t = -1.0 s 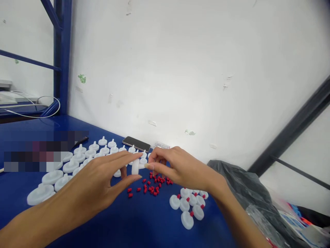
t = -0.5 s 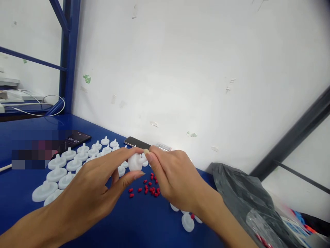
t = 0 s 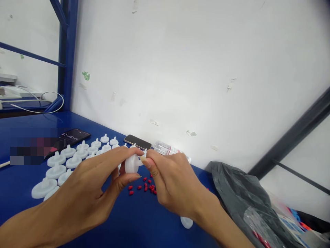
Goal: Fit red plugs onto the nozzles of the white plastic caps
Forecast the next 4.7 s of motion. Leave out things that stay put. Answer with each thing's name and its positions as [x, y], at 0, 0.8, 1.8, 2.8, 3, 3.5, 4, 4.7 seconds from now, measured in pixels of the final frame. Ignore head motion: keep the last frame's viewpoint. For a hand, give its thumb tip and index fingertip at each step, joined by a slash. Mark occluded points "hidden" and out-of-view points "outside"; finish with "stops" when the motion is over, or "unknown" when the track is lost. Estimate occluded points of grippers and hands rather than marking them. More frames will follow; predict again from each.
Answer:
white plastic nozzle cap: [133, 164] [177, 165] hidden [182, 179] stops
left hand: [139, 171]/[142, 155] [138, 171]/[144, 162] [128, 179]/[137, 173] [142, 174]/[142, 157] [140, 175]/[143, 159] [143, 178]/[144, 161] [142, 181]/[145, 165] [139, 169]/[141, 161]
right hand: [146, 158]/[148, 172] [179, 161]/[188, 171] [156, 160]/[153, 159] [181, 176]/[183, 174] [173, 179]/[177, 176] [169, 186]/[172, 180] [170, 187]/[173, 181] [148, 158]/[150, 161]

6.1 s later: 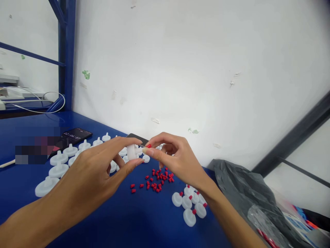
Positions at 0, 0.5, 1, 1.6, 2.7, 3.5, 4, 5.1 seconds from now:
white plastic nozzle cap: [133, 152] [132, 157] [137, 160] [182, 182] stops
white plastic nozzle cap: hidden hidden hidden hidden [129, 153] [117, 147] [118, 152] [123, 158]
left hand: [142, 158]/[140, 144] [134, 163]/[148, 146] [145, 169]/[146, 146] [138, 169]/[145, 156] [139, 158]/[134, 141] [134, 150]/[130, 143] [132, 154]/[130, 144] [138, 166]/[139, 150]
right hand: [142, 152]/[146, 152] [143, 154]/[154, 168] [144, 153]/[157, 167] [183, 179]/[191, 184] [149, 155]/[133, 146] [146, 167]/[139, 163] [146, 149]/[144, 149] [144, 152]/[147, 168]

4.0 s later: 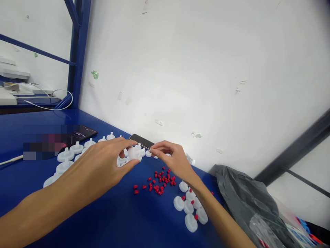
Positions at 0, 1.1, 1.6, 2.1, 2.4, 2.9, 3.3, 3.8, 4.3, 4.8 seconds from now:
white plastic nozzle cap: [134, 153] [141, 159] [149, 160] [180, 175] stops
white plastic nozzle cap: hidden hidden hidden hidden hidden hidden [137, 153] [136, 152] [136, 154] [138, 163]
small red plug: [151, 149] hidden hidden hidden hidden hidden hidden [182, 171] stops
small red plug: hidden hidden hidden hidden hidden hidden hidden hidden [170, 170] [158, 151]
left hand: [138, 155]/[136, 145] [146, 167]/[147, 151] [152, 166]/[147, 144] [140, 156]/[141, 154] [139, 154]/[141, 155] [139, 155]/[141, 149] [146, 157]/[145, 148] [141, 157]/[142, 143] [142, 159]/[143, 147] [139, 166]/[145, 155]
right hand: [152, 150]/[149, 150] [151, 154]/[154, 169] [155, 151]/[162, 165] [179, 168]/[181, 164] [166, 154]/[161, 148] [166, 154]/[154, 146] [164, 159]/[139, 148] [172, 166]/[174, 164] [167, 168]/[169, 165] [158, 154]/[157, 154]

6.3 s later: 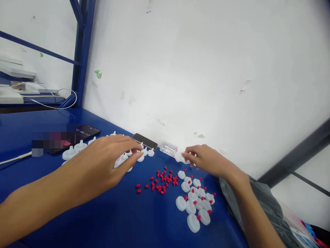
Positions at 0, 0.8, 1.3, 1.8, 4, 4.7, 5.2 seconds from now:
white plastic nozzle cap: hidden [129, 166] [130, 175] [135, 171] [145, 154] [151, 167] [177, 187]
left hand: [143, 155]/[143, 151] [124, 162]/[129, 164] [126, 173]/[131, 171] [130, 172]/[138, 172] [153, 156]/[152, 148] [156, 167]/[150, 157] [112, 159]/[111, 167]
right hand: [183, 156]/[187, 165] [184, 175]/[187, 174] [176, 186]/[179, 183] [177, 177]/[180, 177] [154, 153]/[154, 165] [160, 163]/[176, 178] [176, 190]/[191, 194]

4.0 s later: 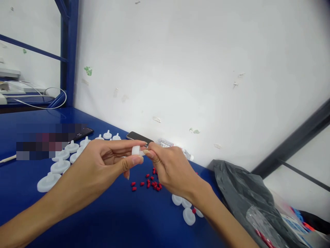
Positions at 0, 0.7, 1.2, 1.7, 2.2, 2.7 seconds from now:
white plastic nozzle cap: [137, 152] [143, 165] [173, 183] [180, 183] stops
white plastic nozzle cap: hidden hidden [108, 173] [115, 173] [121, 173] [136, 163]
left hand: [143, 154]/[144, 146] [147, 164]/[144, 155] [104, 159]/[104, 167] unknown
right hand: [146, 151]/[147, 162] [152, 161]/[169, 174] [171, 186]/[186, 189] [174, 171]/[176, 169] [170, 173]/[172, 170] [153, 163]/[146, 156]

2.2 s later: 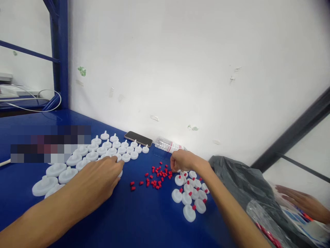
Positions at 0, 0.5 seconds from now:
white plastic nozzle cap: [119, 174] [133, 163]
left hand: [113, 172]/[116, 174] [133, 165]/[141, 161]
right hand: [170, 171]/[171, 168] [151, 162]/[143, 155]

